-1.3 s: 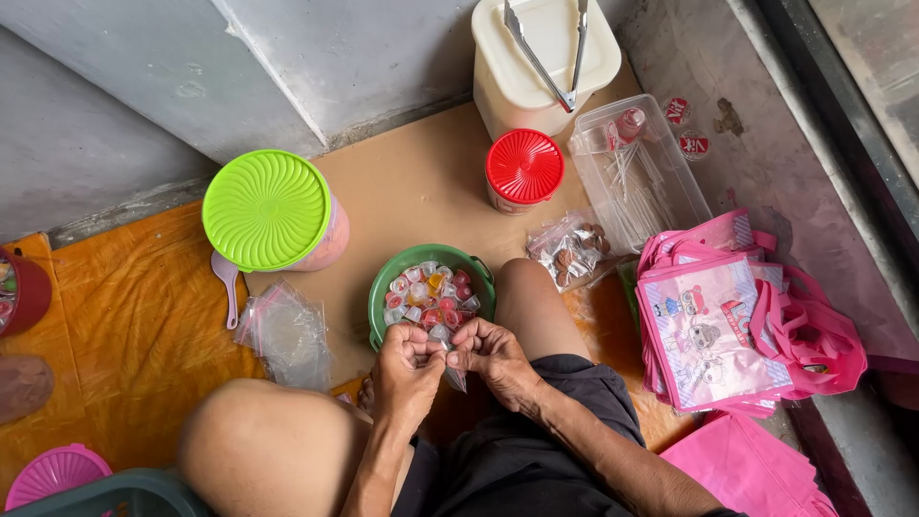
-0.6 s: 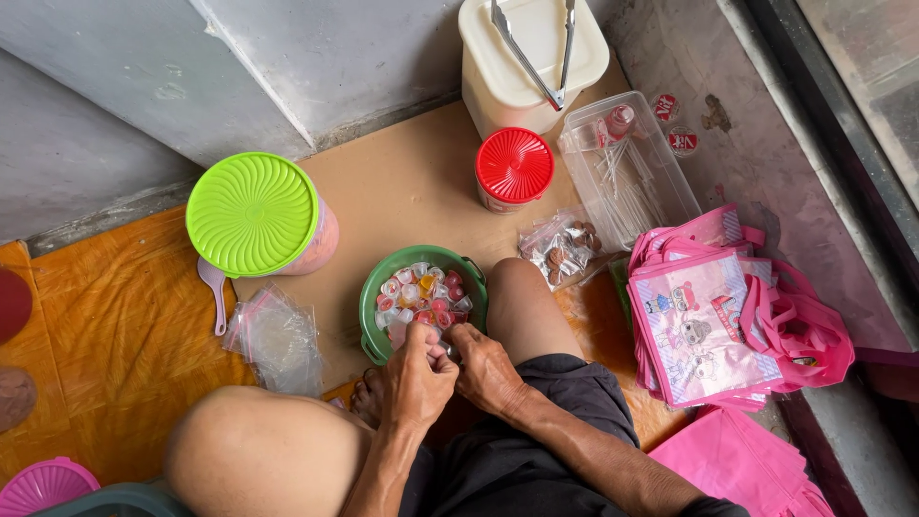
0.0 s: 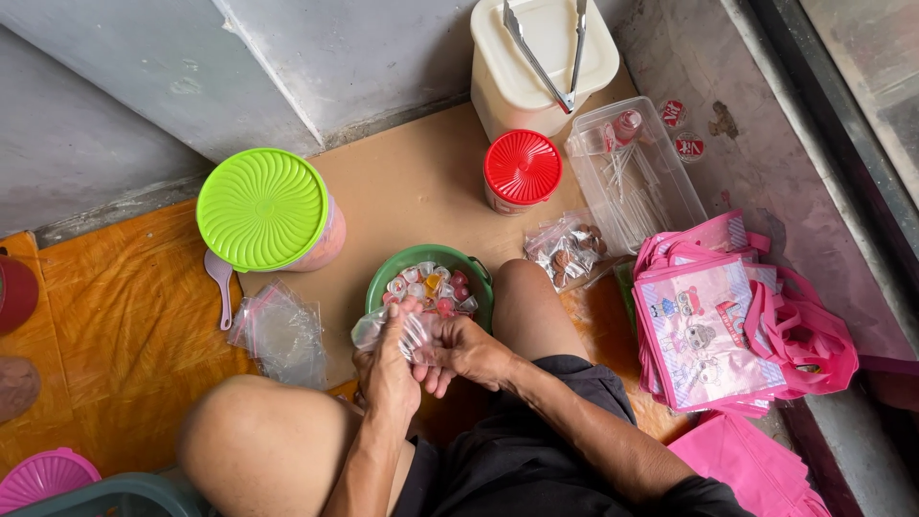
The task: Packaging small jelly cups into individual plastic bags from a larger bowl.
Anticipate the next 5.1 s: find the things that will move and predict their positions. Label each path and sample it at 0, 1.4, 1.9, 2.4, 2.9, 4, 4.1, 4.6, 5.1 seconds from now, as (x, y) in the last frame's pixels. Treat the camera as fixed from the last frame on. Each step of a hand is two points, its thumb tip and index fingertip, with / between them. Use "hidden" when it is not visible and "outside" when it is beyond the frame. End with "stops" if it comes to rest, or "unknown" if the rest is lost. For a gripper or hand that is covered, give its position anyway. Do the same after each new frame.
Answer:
clear plastic zip bag: (391, 335) (359, 320) (340, 323) (340, 323) (352, 313) (336, 314) (339, 314) (364, 302) (359, 297)
orange jelly cup: hidden (390, 317) (366, 319) (364, 320) hidden hidden hidden hidden (363, 287)
red jelly cup: hidden hidden hidden (440, 291) (400, 308) (368, 316) (371, 318) (393, 311) (388, 310)
white jelly cup: hidden hidden hidden hidden hidden (452, 294) (438, 285) (414, 291) (395, 285)
left hand: (395, 302)/(404, 301) (365, 293)/(376, 294) (341, 292)/(359, 294) (340, 294)/(359, 297) (370, 287)/(380, 284) (345, 291)/(359, 280) (346, 291)/(361, 281) (380, 283)/(393, 270) (383, 281)/(389, 268)
right hand: (413, 358)/(410, 360) (390, 329)/(400, 311) (421, 326)/(427, 326) (430, 289)/(435, 292) (397, 323)/(410, 308) (425, 310)/(433, 286) (438, 298)/(446, 277) (413, 305)/(429, 289) (428, 275)/(405, 285)

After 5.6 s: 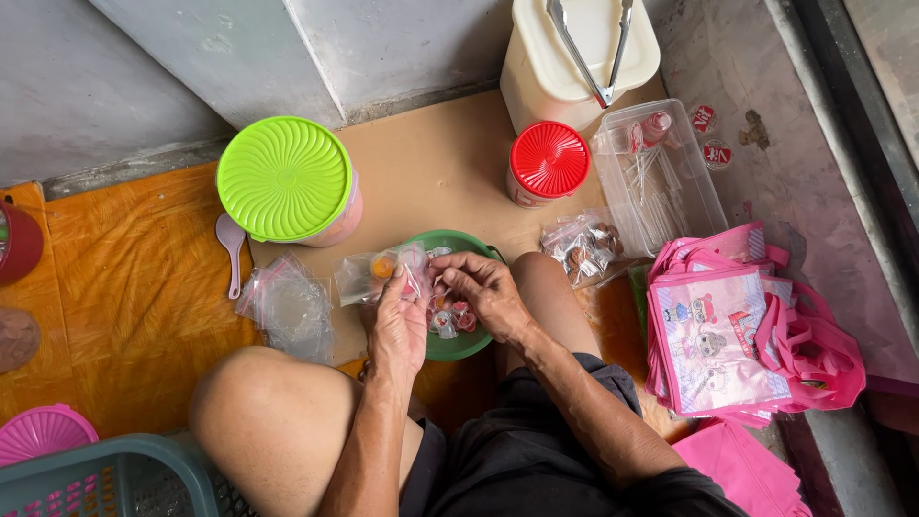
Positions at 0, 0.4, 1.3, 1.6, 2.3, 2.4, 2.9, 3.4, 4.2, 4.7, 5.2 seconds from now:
clear plastic zip bag: (382, 276) (379, 274) (371, 273) (368, 275) (367, 278) (369, 278) (374, 275) (382, 279) (425, 269) (440, 267) (475, 264)
orange jelly cup: (382, 267) (373, 267) (354, 269) (352, 269) (360, 270) (362, 270) (365, 269) (373, 272) (417, 258) (428, 258) (449, 269)
red jelly cup: (406, 287) (398, 283) (377, 283) (373, 283) (386, 288) (388, 288) hidden hidden hidden (435, 279) (470, 283)
white jelly cup: (412, 260) (402, 257) (383, 256) (379, 258) (388, 259) (390, 259) (396, 261) (404, 264) hidden hidden hidden
pale jelly cup: hidden hidden hidden hidden hidden hidden hidden (451, 269) (457, 259) (468, 263) (492, 271)
left hand: (406, 266)/(401, 259) (391, 269)/(389, 263) (342, 273)/(359, 267) (340, 275)/(354, 266) (379, 268)/(371, 273) (381, 266)/(373, 271) (385, 268)/(377, 267) (397, 269)/(391, 263) (456, 263)/(449, 251) (468, 255)/(458, 240) (432, 265)/(452, 247)
right hand: (444, 273)/(433, 263) (445, 325)/(445, 318) (448, 325)/(436, 304) (482, 273)/(476, 260) (466, 301)/(462, 296) (475, 289)/(470, 286) (438, 332)/(443, 319) (447, 282)/(459, 269) (472, 273)/(473, 268) (480, 277)/(472, 270) (503, 254)/(509, 252)

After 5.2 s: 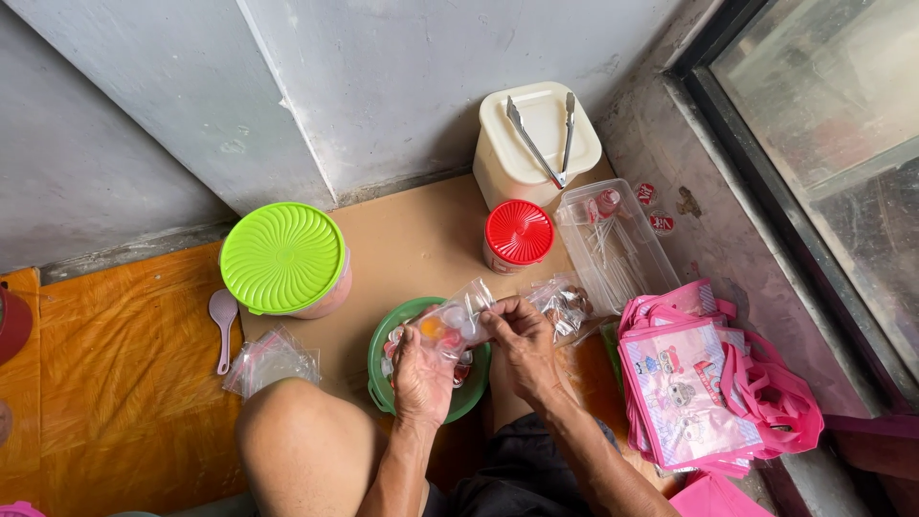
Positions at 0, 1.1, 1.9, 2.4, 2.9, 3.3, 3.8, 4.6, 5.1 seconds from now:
clear plastic zip bag: (454, 322) (498, 373) (498, 379) (496, 375) (496, 376) (490, 379) (529, 311) (545, 281) (551, 258)
orange jelly cup: (431, 327) (496, 386) (490, 391) (488, 394) (488, 392) (496, 362) (504, 327) (534, 279) (541, 251)
left hand: (416, 323)/(432, 308) (505, 356)/(491, 331) (502, 358)/(487, 334) (488, 356)/(473, 339) (486, 351)/(472, 344) (488, 355)/(476, 348) (459, 333)/(448, 330) (466, 334)/(453, 328) (407, 319)/(400, 314)
right hand: (478, 312)/(483, 310) (516, 350)/(525, 338) (507, 358)/(516, 344) (511, 354)/(524, 343) (515, 353)/(528, 339) (510, 358)/(515, 343) (531, 312)/(530, 308) (553, 263)/(553, 273) (533, 284)/(533, 284)

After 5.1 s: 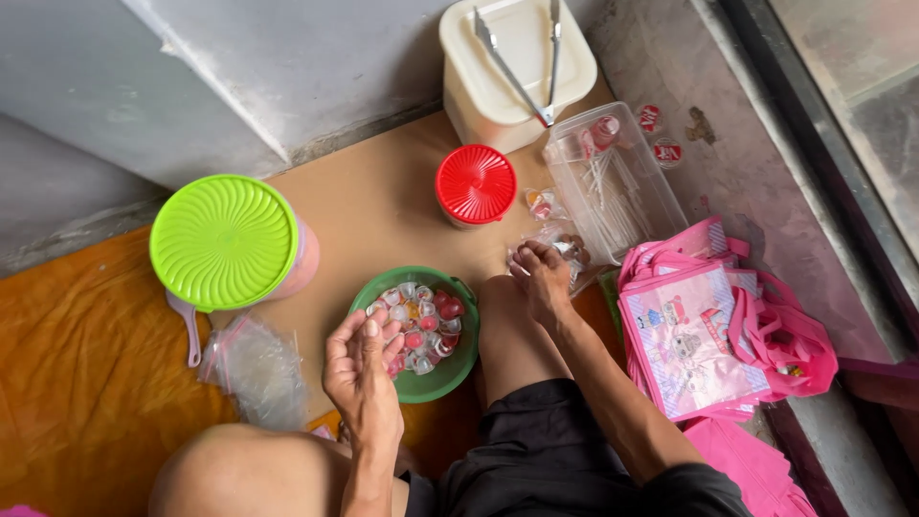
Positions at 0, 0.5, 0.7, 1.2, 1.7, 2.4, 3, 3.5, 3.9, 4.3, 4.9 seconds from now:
clear plastic zip bag: hidden hidden hidden hidden hidden (409, 489) (429, 382) (447, 391) (439, 385) (437, 375) (433, 344)
left hand: (370, 327)/(365, 315) (110, 467)/(99, 446) (224, 405)/(221, 399) (309, 491)/(276, 476) (264, 500)/(273, 497) (383, 473)/(389, 462) (464, 412)/(433, 399) (444, 388)/(435, 388) (423, 387)/(419, 385) (422, 381)/(418, 386) (424, 377)/(435, 403)
right hand: (525, 247)/(524, 245) (467, 305)/(467, 298) (465, 300)/(470, 291) (463, 304)/(470, 294) (468, 308)/(472, 294) (409, 458)/(402, 448) (432, 390)/(455, 395) (447, 381)/(461, 394) (431, 380)/(442, 393) (446, 379)/(452, 390) (457, 348)/(448, 344)

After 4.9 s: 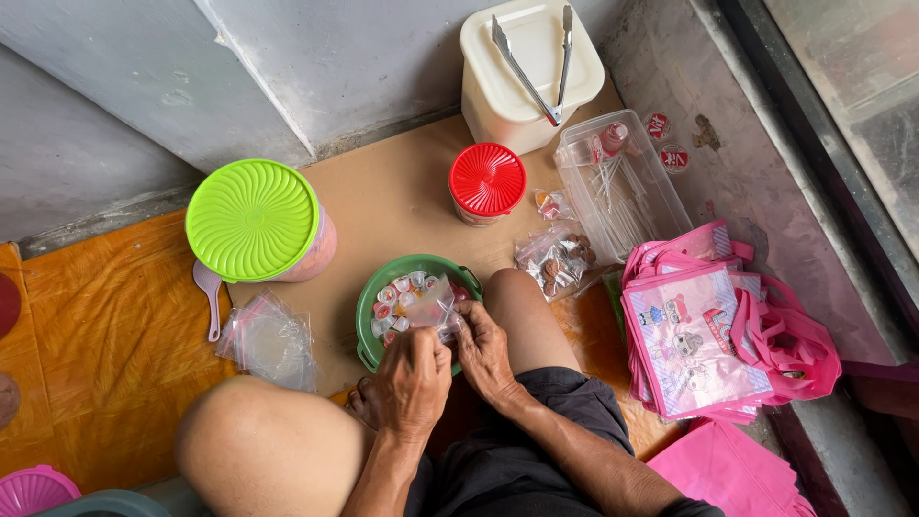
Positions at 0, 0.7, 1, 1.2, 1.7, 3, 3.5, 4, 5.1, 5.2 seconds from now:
clear plastic zip bag: (434, 309) (359, 325) (350, 321) (355, 323) (342, 325) (339, 317) (340, 321) (334, 322) (340, 316) (342, 314)
red jelly cup: hidden hidden hidden hidden (403, 324) (385, 304) (380, 323) (361, 315) (361, 306) (362, 304)
left hand: (424, 336)/(431, 357) (332, 310)/(353, 304) (350, 307)/(349, 301) (369, 311)/(358, 304) (358, 307)/(350, 310) (381, 305)/(364, 296) (363, 307)/(361, 310) (345, 303)/(345, 300) (368, 298)/(359, 293) (371, 296)/(364, 291)
right hand: (456, 317)/(448, 315) (454, 310)/(446, 304) (435, 337)/(426, 328) (428, 334)/(417, 329) (401, 335)/(396, 318) (383, 316)/(388, 303) (382, 336)/(391, 318) (408, 323)/(414, 318) (381, 333)/(393, 310) (380, 328)/(386, 312)

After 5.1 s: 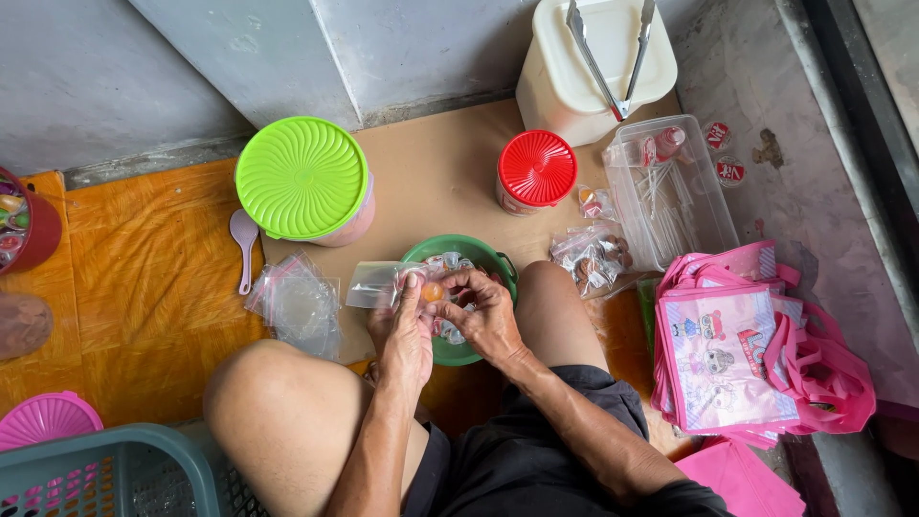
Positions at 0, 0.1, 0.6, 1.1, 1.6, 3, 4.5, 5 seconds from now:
red jelly cup: (409, 280) (410, 278) (391, 277) (388, 278) (401, 278) (375, 273) stops
orange jelly cup: (431, 292) (428, 292) (405, 294) (403, 297) hidden (396, 295) (393, 293) hidden
white jelly cup: hidden hidden hidden hidden (437, 289) (405, 270) stops
left hand: (418, 272)/(408, 266) (421, 271)/(413, 265) (401, 275)/(395, 269) (396, 275)/(391, 267) (413, 274)/(405, 269) (398, 271)/(397, 269) (386, 272)/(392, 262) (396, 272)/(399, 264)
right hand: (427, 309)/(441, 288) (427, 304)/(433, 289) (447, 339)/(458, 329) (439, 342)/(452, 328) (429, 297)/(455, 295) (437, 336)/(449, 325) (470, 298)/(470, 292) (465, 295)/(466, 269)

